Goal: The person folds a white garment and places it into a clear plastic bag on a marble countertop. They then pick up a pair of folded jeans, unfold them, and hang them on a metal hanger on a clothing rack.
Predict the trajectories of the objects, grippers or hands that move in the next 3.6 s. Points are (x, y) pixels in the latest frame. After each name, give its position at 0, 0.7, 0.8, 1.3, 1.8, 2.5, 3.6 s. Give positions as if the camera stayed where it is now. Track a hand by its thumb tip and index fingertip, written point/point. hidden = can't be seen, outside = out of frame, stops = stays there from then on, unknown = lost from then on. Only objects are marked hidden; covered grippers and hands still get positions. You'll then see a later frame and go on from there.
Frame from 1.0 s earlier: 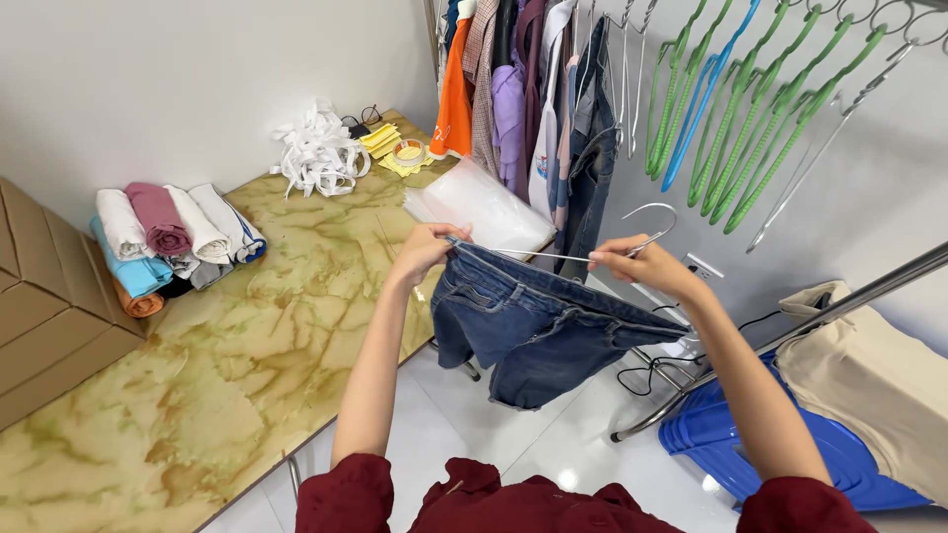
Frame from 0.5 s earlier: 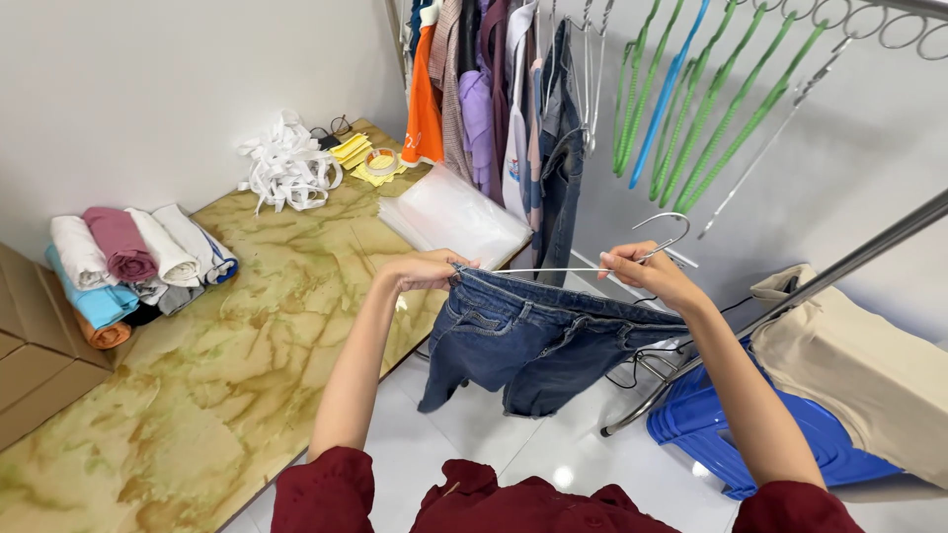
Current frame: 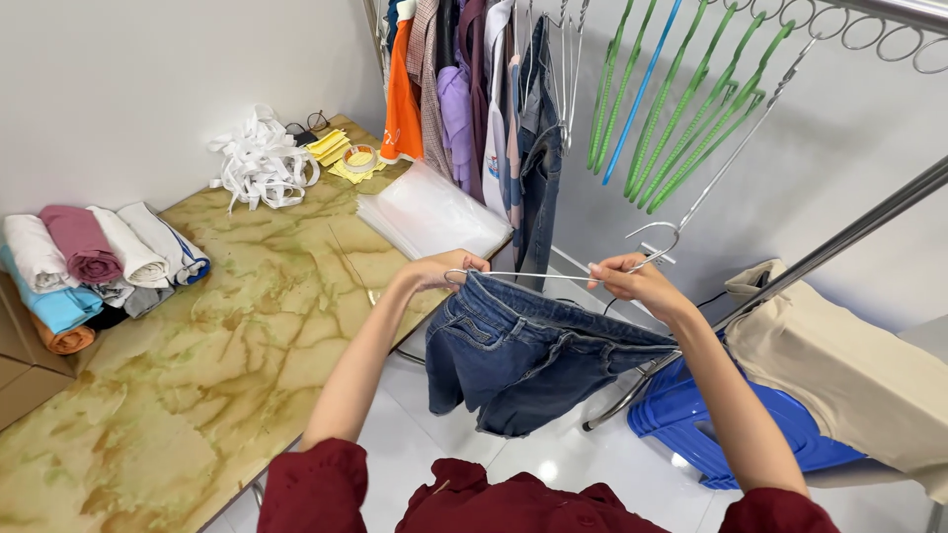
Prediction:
blue denim jeans: (526, 352) (613, 338) (639, 346) (624, 361) (590, 291) (590, 201) (581, 190)
metal wire hanger: (600, 280) (627, 281) (647, 280) (645, 282) (622, 202) (613, 97) (607, 72)
bunch of green plastic hangers: (674, 118) (674, 118) (674, 118) (698, 112) (701, 100) stops
pair of empty metal hangers: (569, 81) (569, 81) (569, 81) (569, 81) (569, 81) (575, 51) (577, 71)
left hand: (485, 291)/(491, 286) (554, 206)/(549, 200) (577, 193)/(563, 182) (637, 161)/(625, 157) (599, 140)/(578, 138) (574, 114)/(570, 98) (591, 137)/(573, 143)
right hand: (592, 269)/(590, 286) (601, 256)/(596, 263) (611, 251)/(608, 260) (619, 247)/(619, 251) (599, 176)/(604, 171) (601, 63)/(597, 63) (599, 121)/(598, 95)

